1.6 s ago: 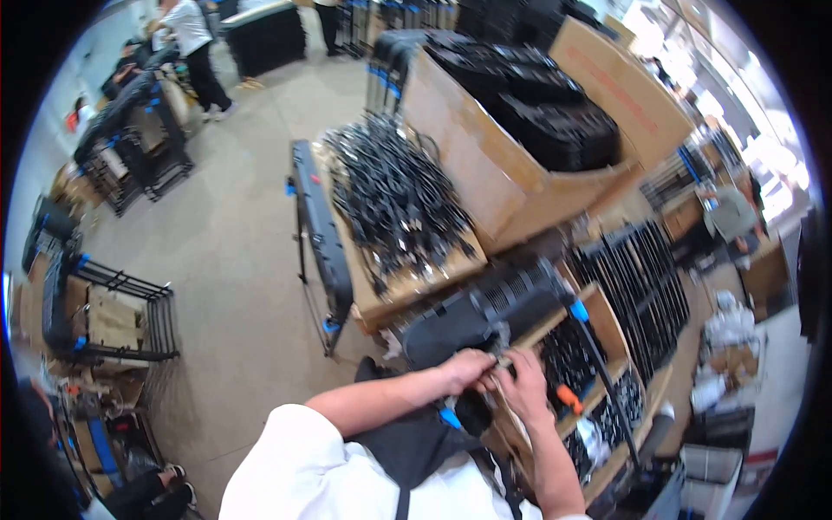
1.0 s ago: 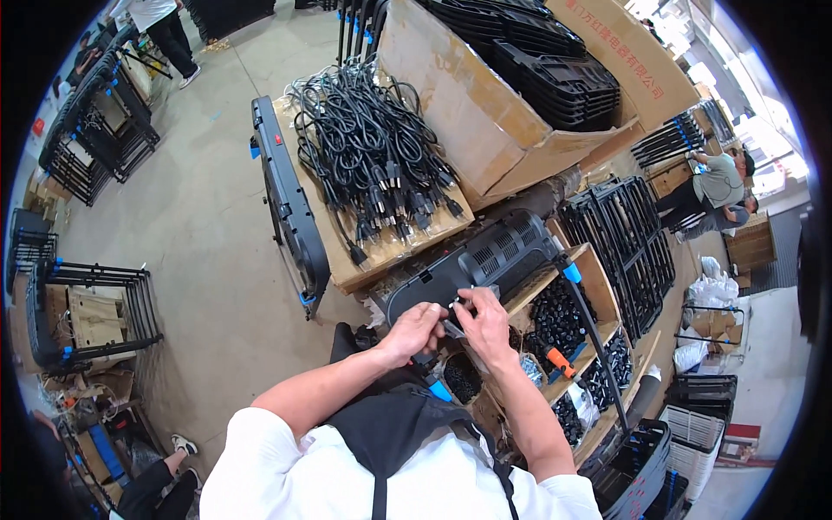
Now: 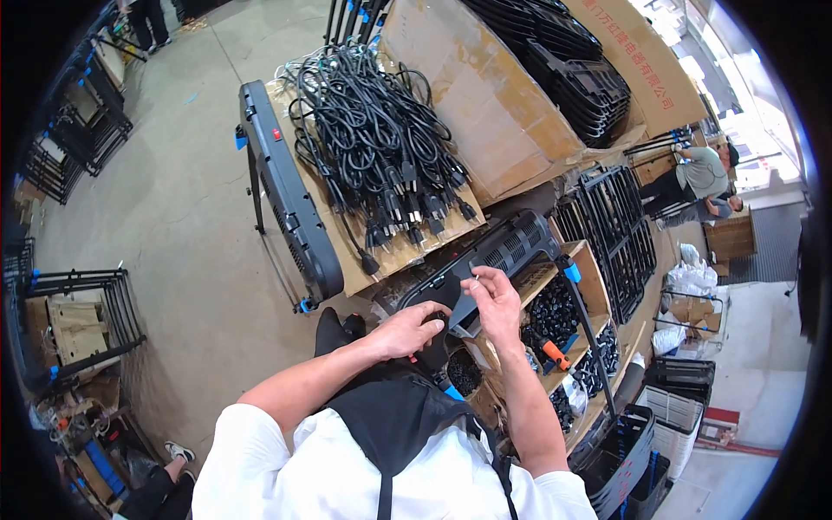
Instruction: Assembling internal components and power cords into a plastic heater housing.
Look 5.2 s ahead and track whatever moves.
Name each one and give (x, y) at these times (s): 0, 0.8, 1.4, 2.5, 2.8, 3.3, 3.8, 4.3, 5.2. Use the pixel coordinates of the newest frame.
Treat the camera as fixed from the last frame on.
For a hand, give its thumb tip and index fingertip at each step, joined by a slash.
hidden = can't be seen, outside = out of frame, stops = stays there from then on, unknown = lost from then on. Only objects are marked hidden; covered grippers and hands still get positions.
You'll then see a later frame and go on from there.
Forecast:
orange pneumatic screwdriver: (554, 352) (554, 352) (554, 352) (554, 352) (554, 352) (554, 352) (554, 352) (549, 351) (574, 351)
left hand: (443, 325)/(447, 313) (474, 292)/(478, 304) (466, 301)/(469, 308) (491, 337)/(487, 341) (499, 325)/(497, 330) (502, 313)/(487, 315) (497, 310)/(505, 322) (511, 328)/(515, 334) (509, 341)/(510, 348)
right hand: (474, 282)/(472, 274) (484, 302)/(489, 288) (505, 229)/(508, 223) (484, 345)/(488, 335) (484, 333)/(485, 329) (491, 335)/(489, 332) (521, 340)/(519, 330) (537, 349)/(535, 348) (560, 339)/(573, 334)

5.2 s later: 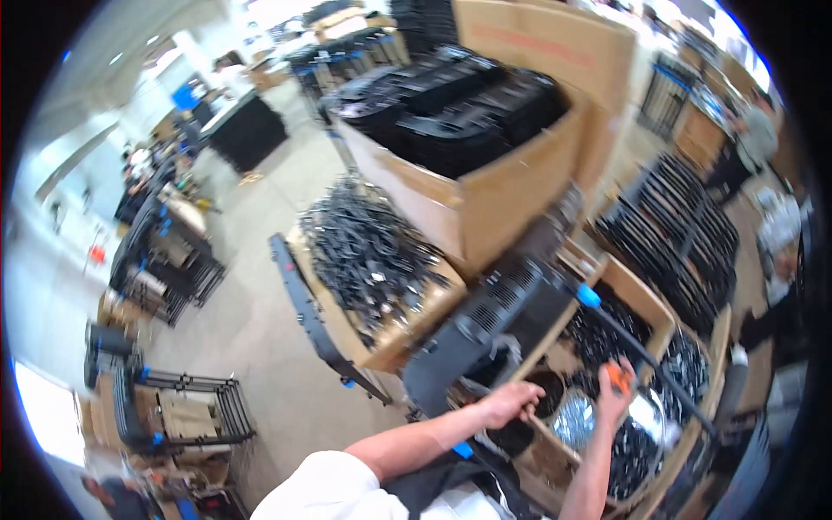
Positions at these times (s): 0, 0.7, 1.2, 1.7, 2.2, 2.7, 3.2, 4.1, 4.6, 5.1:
orange pneumatic screwdriver: (618, 378) (596, 346) (561, 329) (554, 319) (556, 313) (542, 272) (534, 265) (528, 286) (533, 284) (528, 278)
handful of small black screws: hidden (527, 359) (511, 333) (507, 326) (505, 334) (502, 343) (493, 340) (491, 319) (490, 317) (502, 337)
left hand: (533, 388)/(540, 396) (534, 345)/(546, 351) (512, 311)/(522, 316) (504, 301)/(516, 308) (507, 301)/(525, 309) (505, 323)/(515, 328) (496, 318)/(507, 322) (486, 299)/(496, 302) (487, 298)/(499, 299) (498, 316)/(511, 319)
right hand: (602, 370)/(619, 360) (581, 340)/(603, 323) (542, 325)/(566, 302) (533, 316)/(555, 296) (533, 310)/(554, 290) (519, 270)/(537, 252) (511, 264)/(527, 247) (502, 285)/(519, 263) (505, 286)/(520, 264) (504, 279)/(521, 260)

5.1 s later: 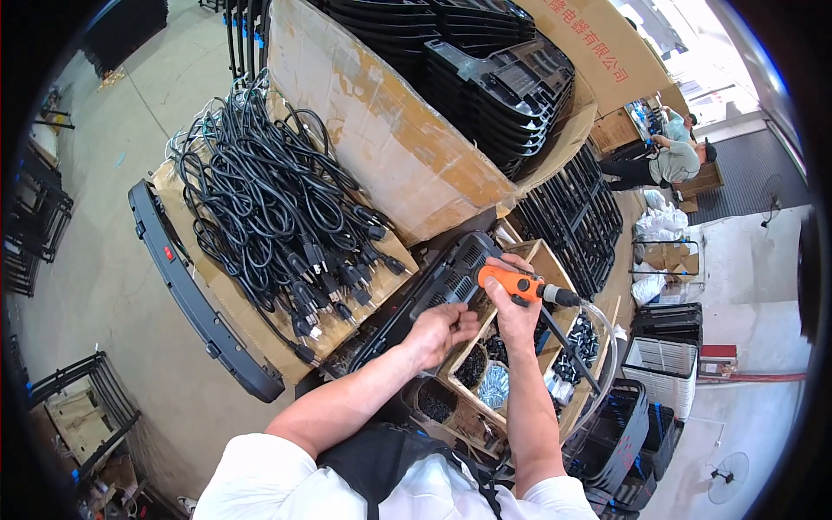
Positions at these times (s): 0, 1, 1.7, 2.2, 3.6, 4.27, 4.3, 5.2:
orange pneumatic screwdriver: (511, 282) (507, 332) (484, 389) (465, 383) (465, 380) (445, 381) (444, 380) (462, 393)
handful of small black screws: (456, 326) (409, 365) (413, 363) (402, 363) (386, 377) (387, 377) (387, 377) hidden
left hand: (453, 303)/(465, 306) (406, 337)/(426, 346) (401, 334)/(425, 337) (391, 336)/(415, 337) (378, 355)/(391, 357) (381, 354)/(393, 349) (381, 354)/(393, 348) (402, 373)/(420, 373)
right hand: (490, 282)/(506, 259) (482, 336)/(499, 304) (459, 393)/(479, 363) (439, 389)/(453, 359) (438, 390)/(452, 353) (422, 389)/(434, 356) (420, 387)/(433, 355) (437, 397)/(456, 365)

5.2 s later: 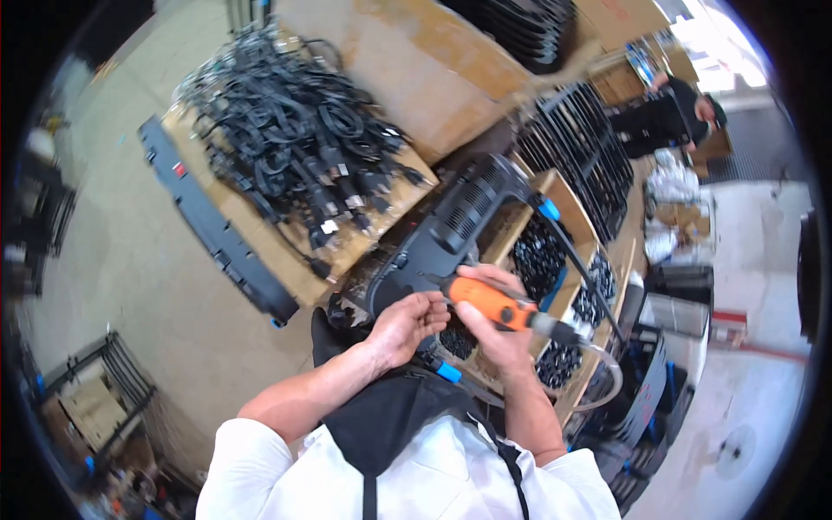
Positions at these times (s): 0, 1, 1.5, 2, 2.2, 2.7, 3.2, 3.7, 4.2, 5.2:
black heater housing on tubular frame with blue clips: (445, 231) (445, 231) (431, 231) (409, 202) (423, 209) (401, 93) hidden (233, 217) (250, 244) (202, 195)
orange pneumatic screwdriver: (491, 303) (480, 399) (498, 373) stops
left hand: (424, 295)/(442, 296) (467, 378)/(439, 367) (467, 366)/(436, 361) (466, 387)/(446, 388) (454, 352)/(451, 357) (430, 416)/(438, 394) (105, 358)/(108, 313) (112, 246)/(109, 232) (164, 209)/(161, 197) (247, 363)/(247, 363)
right hand: (465, 308)/(483, 271) (483, 401)/(477, 396) (481, 422)/(474, 425) (570, 249)/(571, 253) (571, 236)/(570, 247) unknown

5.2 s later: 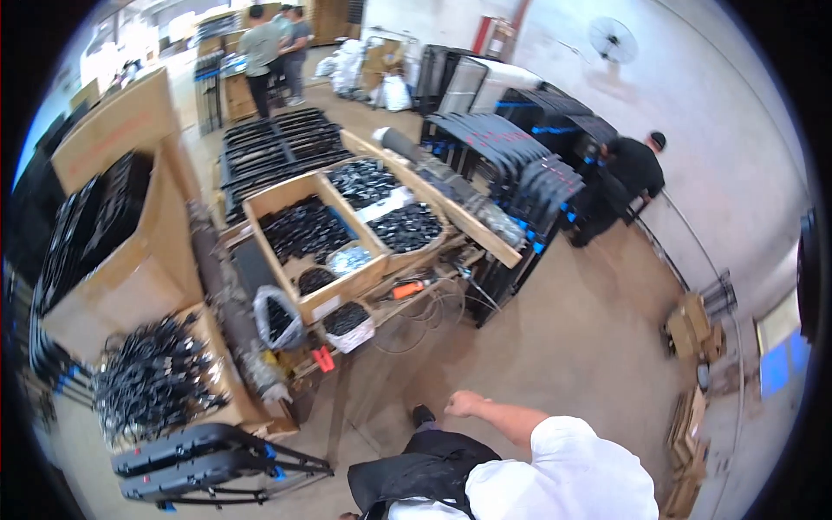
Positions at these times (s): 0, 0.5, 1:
black tubular frame with half shell and red switch: (556, 218) (556, 218) (577, 226)
left hand: (350, 511)/(352, 511) (359, 439)/(354, 440) (438, 333)/(432, 335)
right hand: (448, 410)/(452, 408) (542, 235)/(545, 240) (558, 227)/(558, 235)

